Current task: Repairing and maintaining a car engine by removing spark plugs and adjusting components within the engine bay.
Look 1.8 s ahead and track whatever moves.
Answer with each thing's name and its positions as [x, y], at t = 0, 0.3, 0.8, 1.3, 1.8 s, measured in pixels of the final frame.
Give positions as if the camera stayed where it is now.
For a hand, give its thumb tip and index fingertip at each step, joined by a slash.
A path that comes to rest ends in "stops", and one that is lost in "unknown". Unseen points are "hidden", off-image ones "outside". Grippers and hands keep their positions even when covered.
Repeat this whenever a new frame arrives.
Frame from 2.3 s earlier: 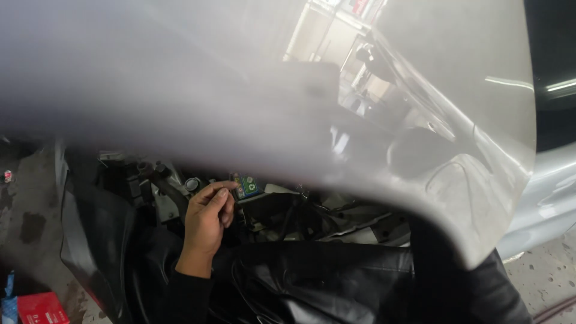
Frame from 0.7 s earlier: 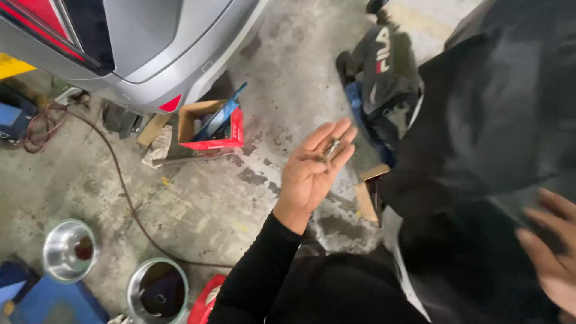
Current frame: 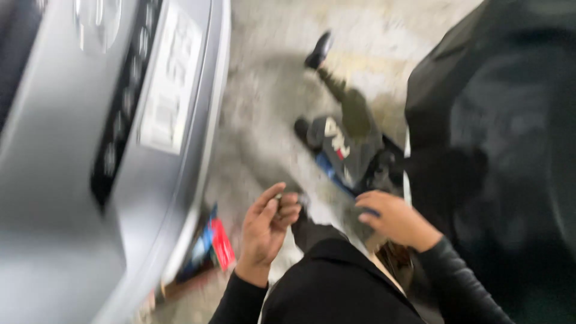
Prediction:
spark plug: [280, 198] [289, 162] [339, 55] [386, 66] [456, 81]
left hand: [274, 200]/[282, 184] [279, 161]/[288, 155] [340, 44]/[347, 50] [397, 58]/[395, 65] [461, 79]/[462, 87]
right hand: [364, 215]/[360, 202] [339, 226]/[335, 213] [322, 244]/[326, 248] [395, 103]/[419, 101] [450, 100]/[458, 101]

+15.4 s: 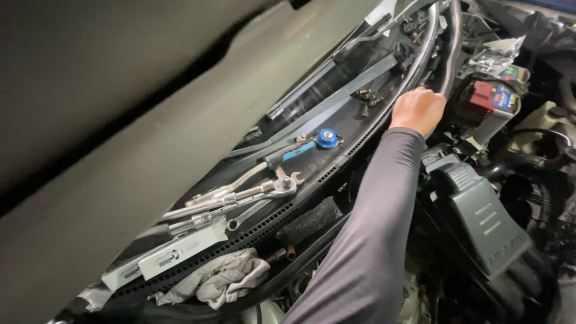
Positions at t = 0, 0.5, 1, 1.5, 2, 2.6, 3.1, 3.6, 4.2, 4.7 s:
chrome torque wrench with black grip: [202, 221] [202, 221] [202, 221] [202, 221] [248, 195] [224, 213] [210, 223] stops
long chrome socket extension: [216, 201] [216, 201] [216, 201] [216, 201] hidden hidden hidden hidden [450, 291] [393, 235]
left hand: [435, 104]/[434, 108] [439, 105]/[435, 110] [395, 118]/[398, 116] [274, 178]/[280, 155] [268, 162]/[275, 143] [249, 191]/[254, 164] [251, 162]/[255, 154] outside [406, 255]/[406, 252] [385, 222]/[384, 216]

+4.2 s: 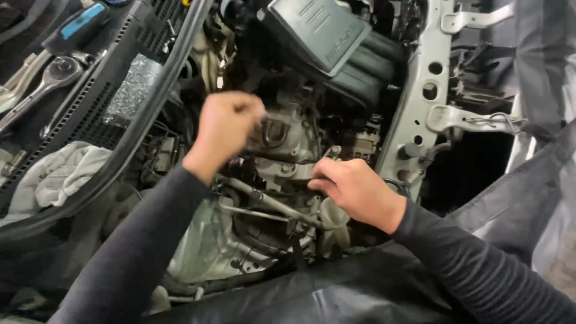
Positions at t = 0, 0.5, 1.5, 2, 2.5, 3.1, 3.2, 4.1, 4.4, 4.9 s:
long chrome socket extension: [262, 119] [254, 100] hidden hidden hidden hidden hidden hidden hidden hidden
left hand: [265, 113]/[267, 111] [266, 96]/[265, 90] [269, 103]/[271, 92] [269, 106]/[273, 93] [271, 108]/[274, 96] [275, 109]/[273, 96] [273, 108]/[272, 98] [275, 106]/[276, 94] [270, 111]/[269, 102] [268, 113]/[269, 105]
right hand: [316, 186]/[319, 179] [338, 234]/[328, 224] [338, 231]/[332, 221] [337, 230]/[328, 223] [343, 235]/[327, 226] [338, 236]/[330, 226] [338, 235]/[329, 226] [347, 237]/[333, 226] [345, 240]/[337, 228] [344, 242]/[335, 232]

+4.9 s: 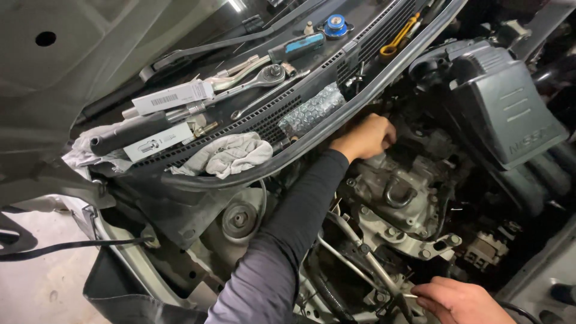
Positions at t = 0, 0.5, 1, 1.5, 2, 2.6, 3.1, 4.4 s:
spark plug: [411, 296] [400, 295] [399, 294] [400, 296] hidden hidden hidden hidden
right hand: [420, 305]/[413, 290] [408, 301]/[403, 288] [404, 305]/[400, 291] [405, 307]/[401, 294] [417, 303]/[410, 291] [406, 302]/[397, 289] [419, 301]/[410, 291] [410, 298]/[400, 283]

